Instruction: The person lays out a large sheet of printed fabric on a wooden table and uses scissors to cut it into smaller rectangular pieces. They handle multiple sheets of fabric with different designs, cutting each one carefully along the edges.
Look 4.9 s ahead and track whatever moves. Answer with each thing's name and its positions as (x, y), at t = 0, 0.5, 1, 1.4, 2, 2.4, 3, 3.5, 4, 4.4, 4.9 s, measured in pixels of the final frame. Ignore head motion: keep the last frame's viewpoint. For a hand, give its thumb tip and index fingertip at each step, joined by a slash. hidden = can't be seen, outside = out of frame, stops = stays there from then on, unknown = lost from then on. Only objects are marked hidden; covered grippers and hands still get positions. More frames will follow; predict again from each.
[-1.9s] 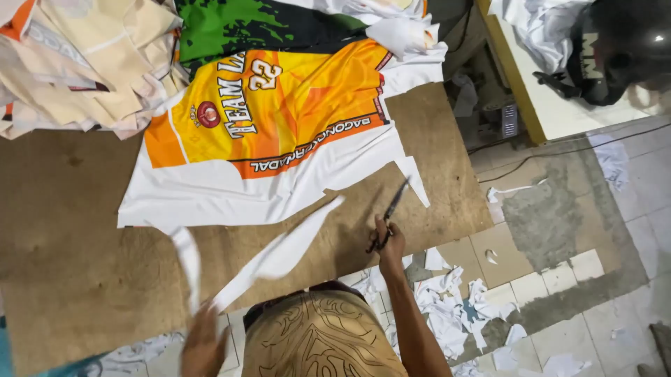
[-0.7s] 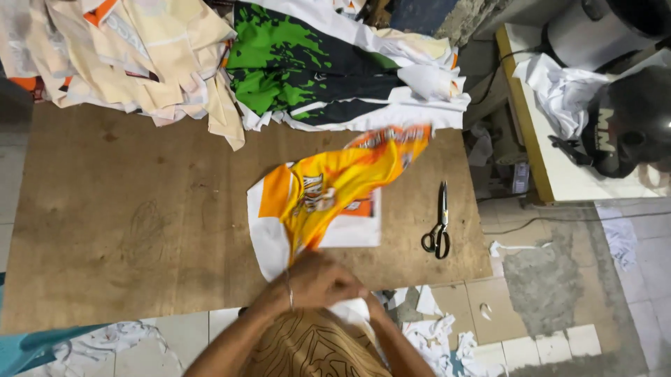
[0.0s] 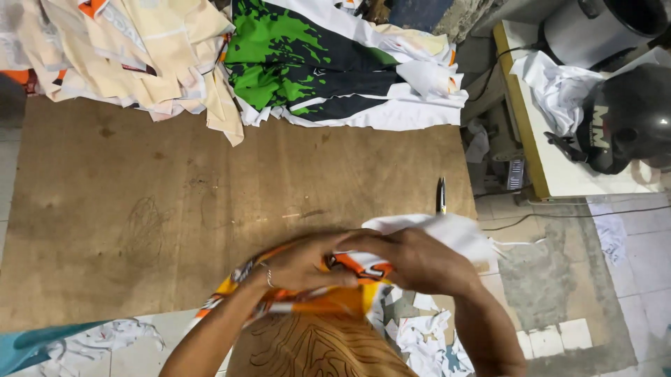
orange and yellow printed jersey fabric: (341, 283) (304, 247) (238, 251) (237, 270) (251, 119) (253, 145) (277, 205) (275, 181) (295, 34) (254, 70) (274, 144)
left hand: (349, 277)/(363, 237) (182, 231)/(196, 192) (102, 211)/(106, 199) (76, 281)/(93, 276) (244, 175)/(208, 144) (160, 253)/(110, 256) (137, 285)/(119, 274) (202, 191)/(190, 168) (136, 17)/outside outside (115, 212)/(95, 210)
right hand: (383, 272)/(357, 248) (452, 257)/(440, 237) (348, 253)/(355, 235) (398, 278)/(385, 261) (341, 180)/(349, 159) (368, 189)/(384, 178) (421, 232)/(417, 233) (350, 179)/(352, 175) (467, 7)/(478, 8) (529, 116)/(519, 122) (417, 207)/(426, 201)

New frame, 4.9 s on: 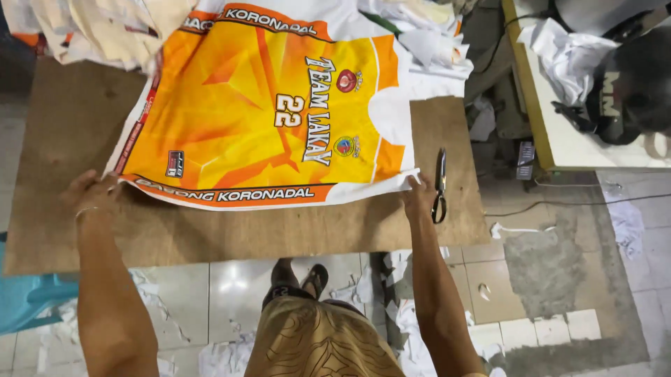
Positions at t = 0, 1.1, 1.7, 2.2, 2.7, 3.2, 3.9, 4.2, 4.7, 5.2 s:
orange and yellow printed jersey fabric: (267, 110) (253, 223) (288, 175) (276, 172) (265, 165) (263, 190) (272, 192) (271, 186) stops
left hand: (114, 172)/(95, 169) (82, 326)/(79, 296) (146, 198)/(145, 191) (183, 123)/(161, 111) (188, 190)/(159, 176) (147, 240)/(121, 226) (167, 154)/(158, 138) (151, 150)/(144, 141) (129, 200)/(129, 193) (130, 165)/(133, 161)
right hand: (410, 177)/(419, 172) (440, 301)/(441, 289) (410, 192)/(421, 188) (372, 134)/(378, 126) (367, 202)/(388, 189) (380, 251)/(401, 246) (414, 187)/(428, 185) (394, 185)/(395, 178) (405, 191)/(407, 187) (410, 165)/(411, 163)

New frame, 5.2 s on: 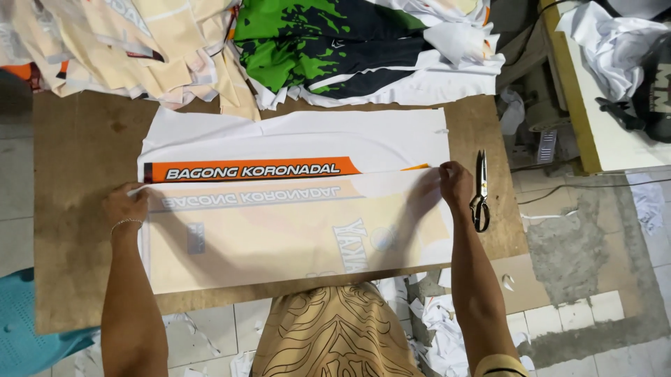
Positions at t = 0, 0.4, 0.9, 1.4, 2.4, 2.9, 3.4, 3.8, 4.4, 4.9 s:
orange and yellow printed jersey fabric: (297, 201) (297, 194) (297, 192) (303, 184) (296, 186) (293, 189) (249, 191) (252, 193) (289, 195) (288, 194)
left hand: (143, 192)/(146, 187) (145, 169)/(147, 166) (146, 166)/(147, 164) (161, 182)/(160, 176) (150, 154)/(143, 150) (154, 153)/(129, 143) (111, 158)/(103, 150) (315, 188)/(314, 175) (389, 223)/(389, 212) (379, 162)/(376, 153)
right hand: (441, 168)/(442, 166) (438, 148)/(438, 150) (439, 145)/(440, 146) (396, 168)/(403, 159) (362, 204)/(373, 186) (359, 209)/(375, 190) (404, 237)/(417, 225) (419, 230)/(427, 230) (421, 229)/(426, 222) (426, 236)/(432, 226)

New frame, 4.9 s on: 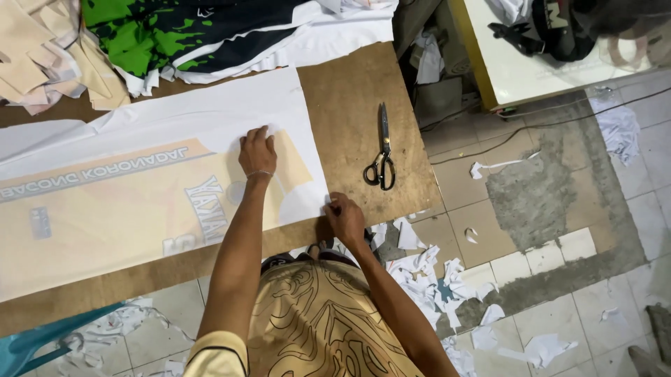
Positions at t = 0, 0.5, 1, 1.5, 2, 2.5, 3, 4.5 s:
orange and yellow printed jersey fabric: (157, 186) (158, 177) (158, 178) (152, 179) (152, 190) (137, 195) (130, 191) (136, 175)
black-handled scissors: (383, 151) (383, 151) (383, 151) (385, 147) (350, 261) (288, 278) (277, 254) (258, 226)
left hand: (270, 138)/(267, 128) (268, 122)/(266, 122) (284, 149)/(274, 130) (295, 162)/(277, 136) (285, 188)/(273, 161) (238, 173)/(218, 151) (247, 205)/(241, 171) (234, 195)/(232, 164)
right hand: (324, 208)/(330, 197) (324, 203)/(330, 192) (356, 188)/(363, 180) (374, 171)/(388, 159) (328, 291)/(351, 274) (274, 298)/(291, 291) (264, 270)/(280, 267) (231, 226)/(249, 242)

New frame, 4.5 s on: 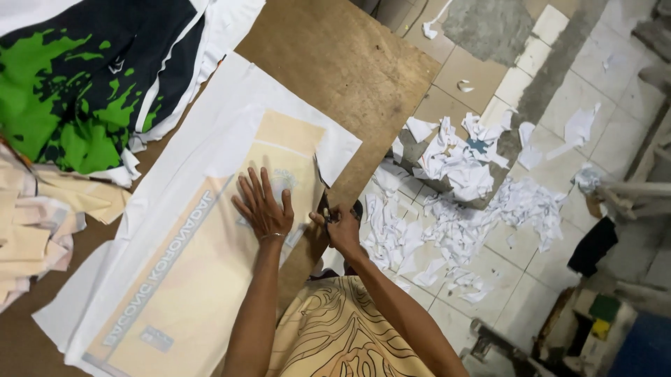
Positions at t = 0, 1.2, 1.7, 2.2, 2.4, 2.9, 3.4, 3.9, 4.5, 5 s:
orange and yellow printed jersey fabric: (204, 236) (203, 233) (198, 241) (211, 235) (218, 231) (215, 237) (203, 242) (198, 238) (200, 248) (200, 242)
black-handled scissors: (326, 197) (303, 171) (338, 158) (354, 128) (354, 124) (351, 131) (334, 124) (308, 115) (305, 95) (277, 72)
left hand: (287, 189)/(263, 167) (267, 196)/(273, 183) (267, 196)/(274, 181) (286, 184)/(276, 175) (289, 181)/(276, 173) (289, 182)/(276, 175) (288, 182)/(275, 174) (288, 181)/(273, 174) (316, 149)/(291, 139) (346, 121)/(313, 121)
right hand: (308, 213)/(329, 216) (288, 166)/(296, 183) (336, 184)/(357, 173) (372, 142)/(370, 130) (364, 142)/(366, 129) (358, 147)/(365, 136) (344, 146)/(352, 130) (318, 142)/(330, 124) (335, 102)/(327, 86) (300, 71)/(285, 67)

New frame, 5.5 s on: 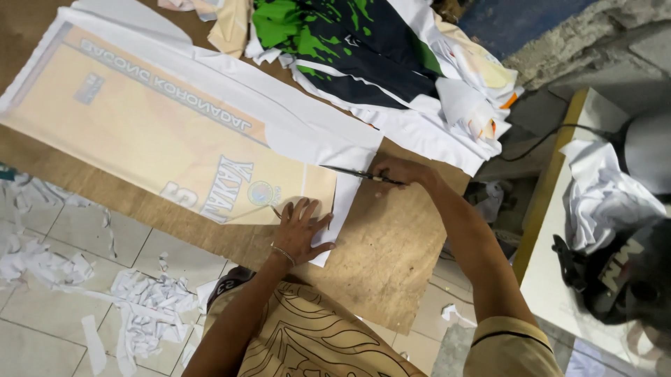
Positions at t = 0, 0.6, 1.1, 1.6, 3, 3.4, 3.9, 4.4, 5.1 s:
orange and yellow printed jersey fabric: (189, 136) (177, 130) (181, 126) (187, 121) (175, 121) (175, 123) (178, 123) (178, 125) (169, 122)
black-handled scissors: (362, 174) (341, 169) (317, 164) (292, 170) (280, 132) (279, 126) (259, 117) (237, 110) (204, 91)
left hand: (334, 246)/(331, 217) (333, 246)/(330, 218) (332, 247)/(333, 213) (259, 203)/(253, 185) (237, 202)/(249, 186) (240, 203)/(250, 185) (239, 202)/(248, 185) (239, 202)/(243, 187) (169, 139)/(171, 123)
right hand: (372, 192)/(372, 173) (354, 196)/(355, 175) (324, 192)/(334, 170) (285, 197)/(311, 185) (277, 158)/(298, 139) (284, 154)/(299, 135) (261, 142)/(278, 127) (232, 134)/(255, 119) (202, 116)/(223, 103)

